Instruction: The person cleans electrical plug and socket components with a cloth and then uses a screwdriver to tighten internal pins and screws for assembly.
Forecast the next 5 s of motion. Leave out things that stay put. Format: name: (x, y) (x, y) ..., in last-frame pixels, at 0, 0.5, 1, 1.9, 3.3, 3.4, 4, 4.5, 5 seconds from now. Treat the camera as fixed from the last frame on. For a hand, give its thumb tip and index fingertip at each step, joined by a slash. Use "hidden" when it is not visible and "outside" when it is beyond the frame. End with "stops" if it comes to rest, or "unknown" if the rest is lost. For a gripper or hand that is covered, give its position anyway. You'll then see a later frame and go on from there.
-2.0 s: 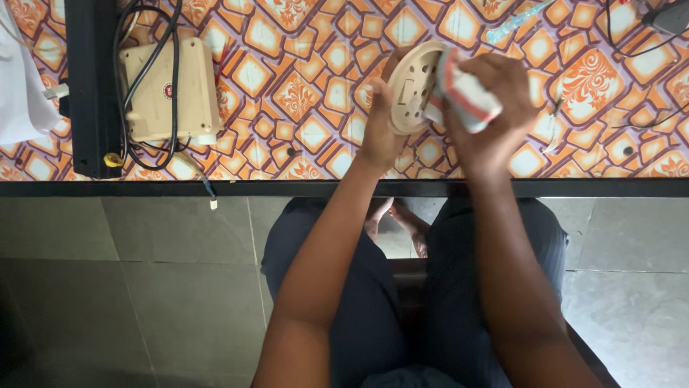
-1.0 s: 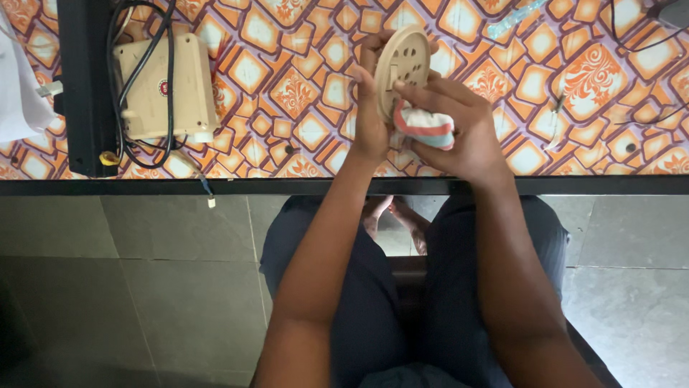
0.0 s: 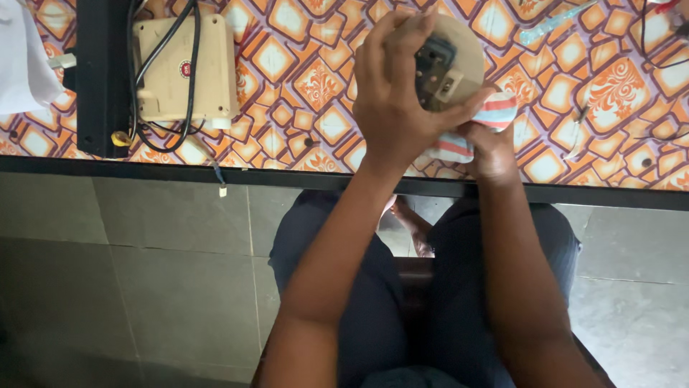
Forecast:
round beige socket plate: (444, 65) (451, 64) (421, 46) (411, 61) (414, 67) (418, 67) (423, 50) (473, 73) (443, 57)
striped cloth: (480, 121) (481, 123) (437, 131) (425, 127) (410, 138) (413, 137) (459, 117) (455, 161) (479, 127)
left hand: (493, 89)/(427, 18) (492, 88)/(444, 18) (417, 64)/(427, 25) (367, 47)/(435, 42) (352, 64)/(420, 26) (362, 63)/(424, 25) (429, 80)/(421, 21) (505, 117)/(457, 57) (461, 96)/(417, 25)
right hand: (464, 133)/(467, 93) (466, 135)/(462, 84) (419, 145)/(418, 104) (398, 129)/(415, 71) (390, 132)/(401, 72) (388, 137)/(405, 70) (427, 128)/(427, 87) (465, 129)/(454, 85) (485, 128)/(474, 96)

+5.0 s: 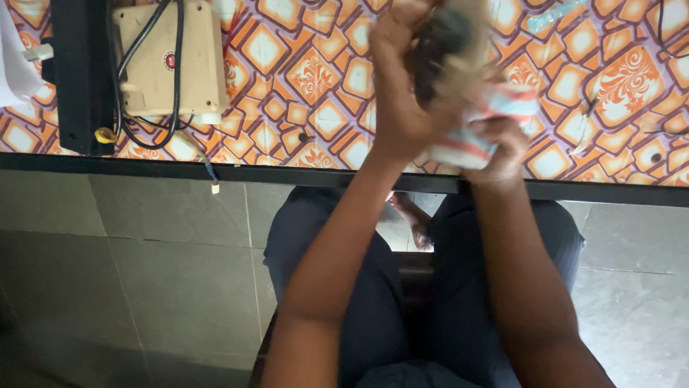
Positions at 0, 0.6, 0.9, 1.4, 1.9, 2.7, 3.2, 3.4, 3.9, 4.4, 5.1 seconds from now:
round beige socket plate: (450, 48) (424, 46) (444, 51) (421, 49) (418, 53) (446, 53) (459, 70) (456, 70) (459, 74) (464, 73) (461, 68)
striped cloth: (487, 123) (434, 102) (460, 99) (581, 53) (586, 34) stops
small red part with metal pins: hidden hidden hidden hidden hidden (556, 48) (505, 67) (491, 74) (489, 63) (467, 72) (470, 68)
left hand: (469, 91)/(422, 12) (374, 41)/(434, 40) (406, 37)/(439, 21) (381, 25)/(435, 4) (375, 30)/(427, 12) (396, 33)/(458, 17) (409, 48)/(479, 40) (407, 53)/(475, 45) (406, 58)/(463, 48) (411, 59)/(463, 55) (408, 58)/(464, 48)
right hand: (492, 123)/(481, 89) (409, 110)/(422, 81) (430, 94)/(452, 63) (540, 67)/(617, 21) (649, 47)/outside (569, 43)/(580, 30) (505, 69)/(514, 55) (492, 78)/(507, 69) (490, 65)/(503, 64) (469, 69)/(475, 82) (479, 74)/(475, 82)

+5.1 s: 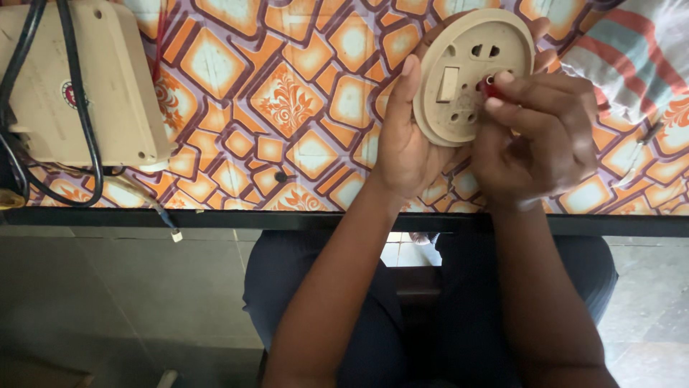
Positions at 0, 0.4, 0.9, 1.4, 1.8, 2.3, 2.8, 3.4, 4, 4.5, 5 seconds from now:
round beige socket plate: (474, 78) (476, 76) (469, 73) (484, 74) (531, 90) (532, 79) (547, 83) (448, 47) (457, 54) (454, 54) (461, 54)
small red part with metal pins: (490, 87) (488, 93) (479, 88) (504, 71) hidden hidden hidden (554, 42) (513, 57) (501, 62) (491, 66)
left hand: (403, 63)/(478, 48) (400, 65)/(477, 57) (398, 68)/(475, 41) (466, 120)/(467, 23) (559, 159)/(527, 56) (541, 148)/(498, 43) (557, 154)/(523, 50) (438, 44)/(407, 8) (453, 53)/(423, 22) (448, 54)/(418, 21) (451, 58)/(423, 17)
right hand: (502, 93)/(497, 111) (513, 94)/(519, 82) (485, 87)/(513, 71) (500, 80)/(516, 65) (506, 90)/(509, 73) (508, 84)/(556, 58) (539, 86)/(561, 20) (564, 40)/(565, 28) (509, 51)/(520, 46) (509, 87)/(493, 51) (548, 73)/(535, 57)

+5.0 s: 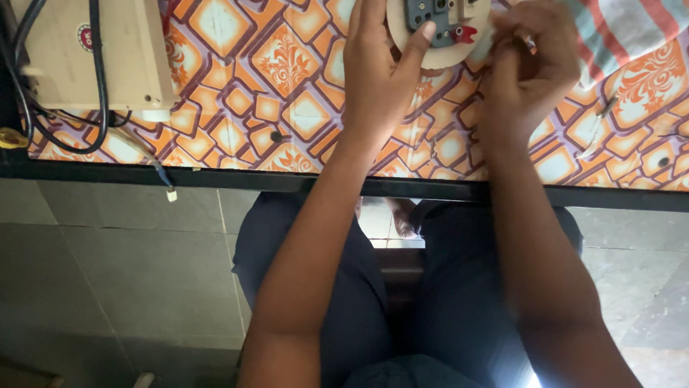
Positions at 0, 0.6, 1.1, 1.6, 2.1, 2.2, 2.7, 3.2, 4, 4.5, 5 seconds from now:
round beige socket plate: (439, 22) (437, 18) (435, 16) outside (415, 33) (427, 65) (523, 143) hidden hidden hidden hidden
striped cloth: (629, 30) (629, 30) (629, 30) (599, 0) (639, 102) (654, 159) hidden hidden hidden hidden hidden
small red part with metal pins: (464, 33) (451, 40) (460, 31) (455, 23) hidden hidden hidden hidden hidden hidden hidden
left hand: (431, 25)/outside (430, 22)/outside (455, 37)/outside (443, 25)/outside (433, 61)/(407, 5) (443, 90)/(420, 15) (561, 213)/(594, 90) unknown
right hand: (512, 43)/(500, 24) (487, 63)/(467, 44) (551, 44)/(543, 14) (570, 30)/outside (554, 79)/(626, 18) (557, 97)/(635, 29) (584, 360)/outside unknown

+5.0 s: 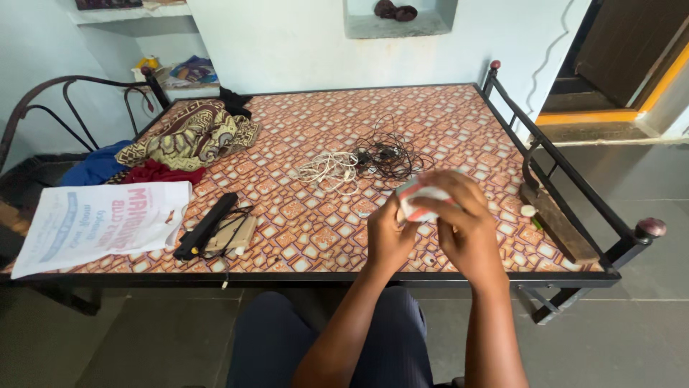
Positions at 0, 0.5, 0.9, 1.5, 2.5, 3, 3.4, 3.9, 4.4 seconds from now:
round beige socket plate: (403, 212) (401, 217) (340, 223) (306, 271) (317, 265) stops
striped cloth: (424, 200) (432, 190) (382, 214) (343, 250) (343, 248) (325, 252) (348, 245) (337, 256) (335, 257)
left hand: (419, 213)/(415, 186) (407, 225)/(401, 199) (347, 238)/(339, 214) (311, 270)/(300, 263) (319, 267)/(311, 258) (325, 273)/(317, 261) stops
right hand: (445, 216)/(423, 200) (442, 207)/(422, 190) (399, 221)/(379, 210) (348, 261)/(342, 244) (346, 263)/(337, 253) (331, 267)/(326, 248) (350, 256)/(355, 238) (329, 268)/(335, 256) (333, 265)/(331, 254)

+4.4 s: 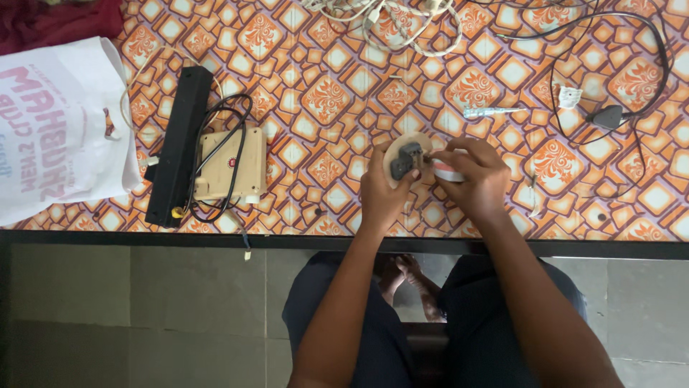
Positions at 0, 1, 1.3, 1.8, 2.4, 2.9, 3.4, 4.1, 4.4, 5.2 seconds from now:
round beige socket plate: (410, 161) (414, 168) (414, 172) (416, 172) (407, 159) (423, 177) (410, 168) (402, 164) (399, 165) (391, 166)
striped cloth: (449, 167) (436, 153) (433, 173) (440, 175) (451, 164) (436, 170) (410, 186) (407, 188) (399, 197) (428, 175)
left hand: (418, 171)/(398, 146) (428, 178)/(410, 151) (419, 177)/(413, 148) (418, 175)/(415, 159) (396, 162)/(387, 132) (404, 169)/(430, 159) (388, 167)/(416, 158) (377, 160)/(405, 149) (376, 164)/(407, 152) (367, 157)/(404, 140)
right hand: (435, 166)/(435, 152) (440, 160)/(436, 132) (432, 168)/(435, 152) (435, 169)/(438, 151) (444, 163)/(451, 141) (431, 178)/(434, 154) (408, 189)/(410, 168) (399, 197)/(396, 170) (396, 203)/(391, 175) (415, 182)/(418, 157)

